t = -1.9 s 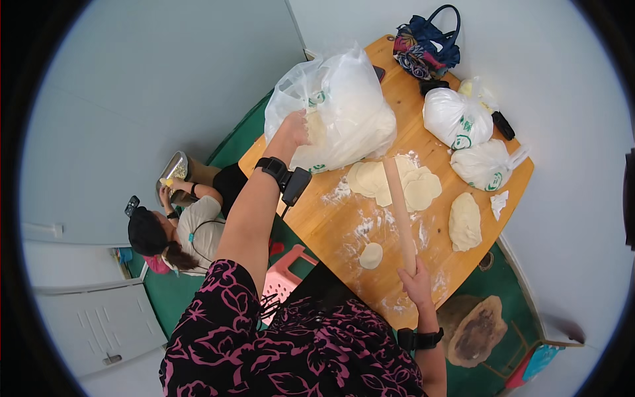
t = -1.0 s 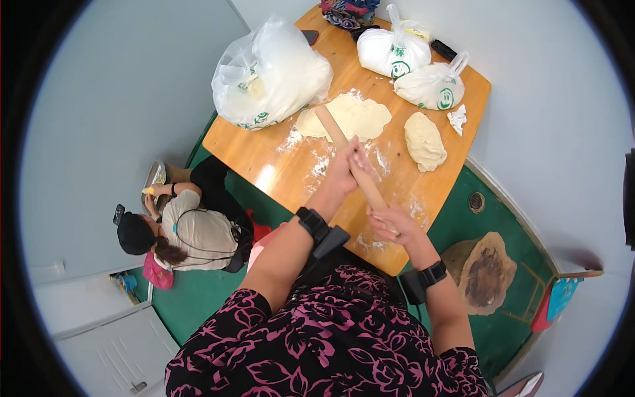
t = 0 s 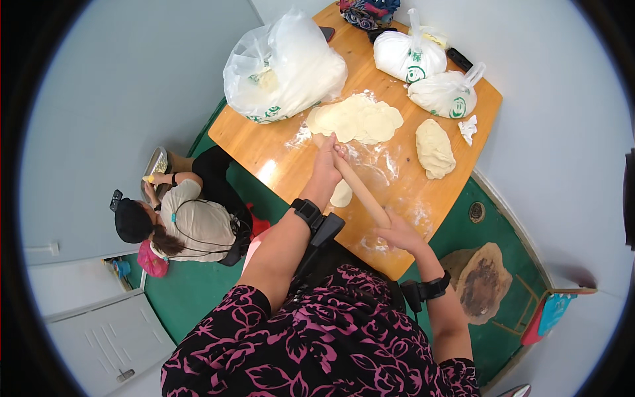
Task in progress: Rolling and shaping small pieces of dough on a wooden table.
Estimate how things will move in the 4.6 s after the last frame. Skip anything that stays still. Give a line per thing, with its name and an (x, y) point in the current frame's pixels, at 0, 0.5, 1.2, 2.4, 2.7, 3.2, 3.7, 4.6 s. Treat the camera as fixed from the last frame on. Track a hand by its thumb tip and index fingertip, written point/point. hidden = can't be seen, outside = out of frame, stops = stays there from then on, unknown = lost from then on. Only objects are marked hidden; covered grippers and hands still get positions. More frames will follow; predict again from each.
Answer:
wooden rolling pin: (357, 186) (405, 186) (408, 200) (397, 196) (371, 196) (369, 191) (368, 191) (401, 182)
small round dough piece: (340, 194) (341, 193) (342, 156) (360, 193) stops
left hand: (335, 132)/(335, 142) (341, 188)/(332, 183) (348, 160)/(346, 151) (366, 228)/(369, 194) (353, 238)/(360, 206) (356, 238)/(355, 207) unknown
right hand: (376, 230)/(380, 224) (398, 218)/(406, 213) (402, 232)/(411, 227) (397, 228)/(406, 220) (382, 221)/(391, 210) (382, 201)/(392, 182) (381, 202)/(395, 181) (410, 209)/(420, 198)

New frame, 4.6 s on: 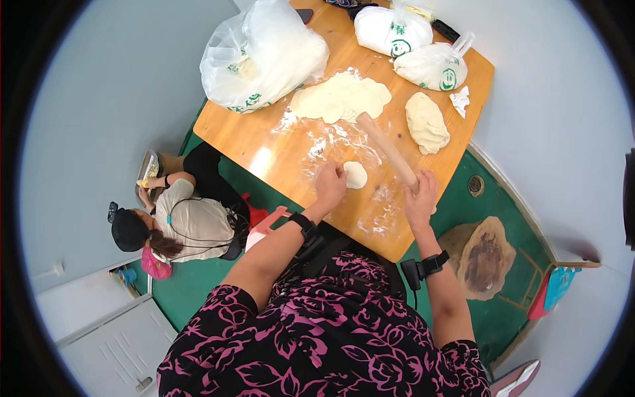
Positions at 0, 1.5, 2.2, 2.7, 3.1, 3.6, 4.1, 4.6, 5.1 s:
wooden rolling pin: (396, 160) (367, 170) (367, 170) (411, 146) (409, 161) (404, 164) (407, 165) (368, 194) (365, 196)
small round dough piece: (353, 175) (362, 164) (363, 163) (361, 161) (363, 161) (362, 163) (368, 201) (363, 190) (363, 188)
left hand: (344, 174)/(338, 172) (360, 199)/(362, 186) (361, 203)/(356, 178) (366, 178)/(366, 168) (367, 165)/(361, 161) (356, 163)/(353, 159) (373, 190)/(379, 181) (360, 225)/(365, 211) (359, 237)/(364, 211)
right hand: (407, 188)/(417, 176) (378, 182)/(388, 166) (374, 183)/(385, 161) (408, 175)/(420, 171) (411, 191)/(422, 188) (406, 193)/(420, 188) (410, 193)/(422, 189) (376, 209)/(387, 196) (369, 209)/(384, 185)

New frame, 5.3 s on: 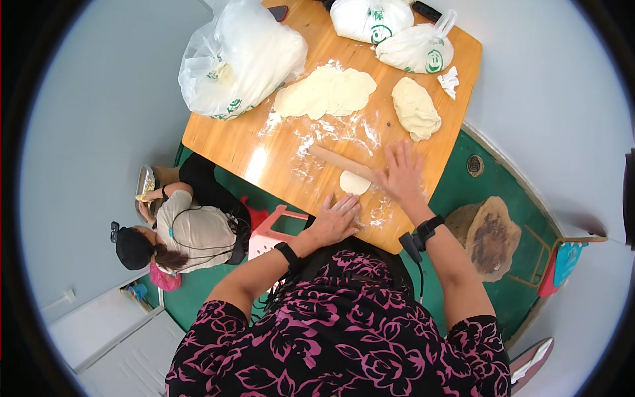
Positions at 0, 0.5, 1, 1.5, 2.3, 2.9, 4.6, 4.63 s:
wooden rolling pin: (364, 172) (356, 189) (359, 181) (372, 163) (388, 164) (361, 185) (386, 178) (386, 178)
small round dough piece: (355, 181) (354, 182) (354, 179) (359, 178) (355, 199) stops
left hand: (356, 230)/(358, 205) (352, 229)/(357, 203) (353, 227)/(356, 204) (350, 175)/(343, 167) (345, 171)/(347, 163) (346, 235)/(355, 210) (349, 190)/(349, 187) (349, 188)/(349, 185)
right hand: (376, 173)/(390, 148) (364, 201)/(373, 174) (364, 193)/(375, 166) (384, 180)/(396, 168) (399, 188)/(410, 179) (376, 196)/(385, 173) (398, 201)/(408, 190) (398, 200)/(407, 190)

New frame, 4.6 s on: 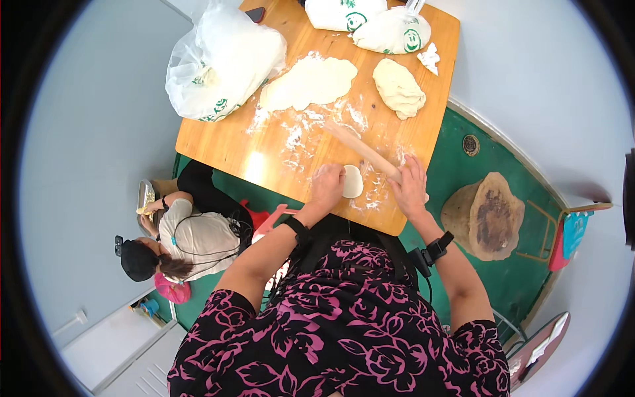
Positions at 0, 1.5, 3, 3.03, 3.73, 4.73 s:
wooden rolling pin: (377, 161) (351, 163) (374, 150) (373, 150) (352, 160) (365, 147)
small round dough piece: (350, 182) (340, 171) (347, 172) (347, 170) (337, 164) (352, 170)
left hand: (341, 175)/(341, 172) (334, 176)/(332, 176) (339, 161)/(334, 166) (339, 161)/(335, 166) (331, 171)/(332, 177) (353, 183)/(355, 191)
right hand: (392, 182)/(400, 170) (357, 175)/(367, 148) (387, 177)/(397, 166) unknown

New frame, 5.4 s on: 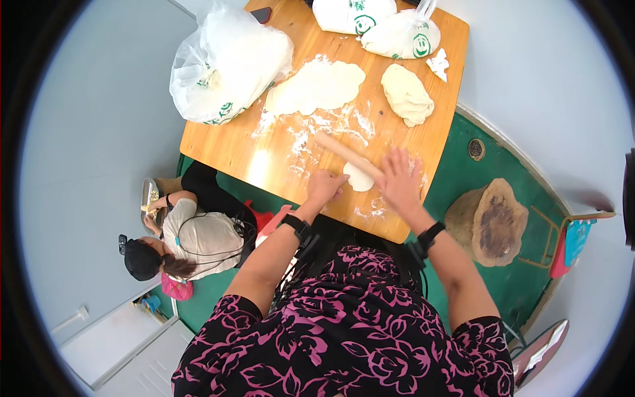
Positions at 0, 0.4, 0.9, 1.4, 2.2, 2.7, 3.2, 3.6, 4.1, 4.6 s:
wooden rolling pin: (365, 166) (363, 168) (357, 172) (356, 173) (369, 145) (376, 144) (350, 168) (349, 169) (357, 156) (355, 146)
small round dough piece: (358, 176) (357, 175) (358, 173) (356, 172) (357, 169) (358, 169) (348, 175) (348, 176) (349, 174) (346, 170)
left hand: (346, 176)/(338, 190) (346, 177)/(338, 189) (346, 176)/(339, 186) (347, 176)/(340, 187) (347, 171)/(339, 179) (353, 168)/(344, 166) (342, 174)/(339, 176) (341, 177)/(339, 181) (340, 175)/(338, 178) (337, 172)/(337, 173)
right hand: (376, 180)/(385, 156) (373, 180)/(380, 155) (360, 183)/(364, 164) (354, 180)/(360, 155) (387, 161)/(395, 148) (397, 169)/(405, 158) (372, 184)/(372, 167) (373, 181)/(372, 164) (373, 168)/(381, 145) (378, 172)/(384, 157)

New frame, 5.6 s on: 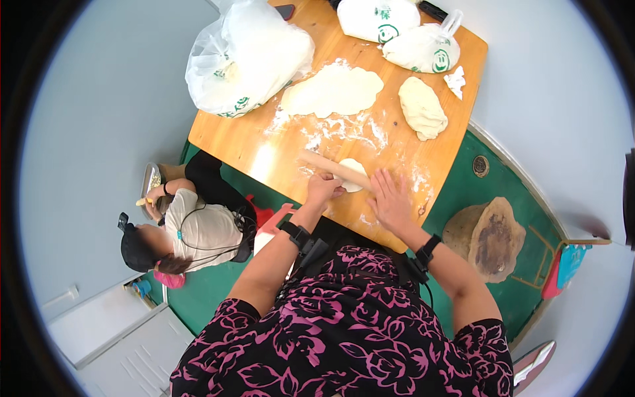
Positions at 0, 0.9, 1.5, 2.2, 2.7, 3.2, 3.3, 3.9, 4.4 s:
wooden rolling pin: (359, 180) (364, 163) (405, 163) (399, 163) (397, 167) (396, 180) (395, 180) (396, 168) (396, 168)
small round dough piece: (350, 175) (350, 172) (338, 154) (338, 94) (350, 91) stops
left hand: (342, 180)/(340, 179) (340, 175)/(338, 173) (336, 147)/(338, 148) (329, 96)/(330, 93) (360, 102)/(361, 99) (428, 122)/(437, 113) (428, 118)/(427, 117) (444, 122)/(447, 115) (438, 118)/(438, 118)
right hand: (371, 196)/(377, 174) (377, 181)/(382, 160) (412, 197)/(423, 189) (405, 195)/(418, 186) (404, 195)/(416, 188) (401, 197)/(412, 187) (399, 197)/(411, 185) (405, 197)/(418, 186) (404, 197)/(417, 186)

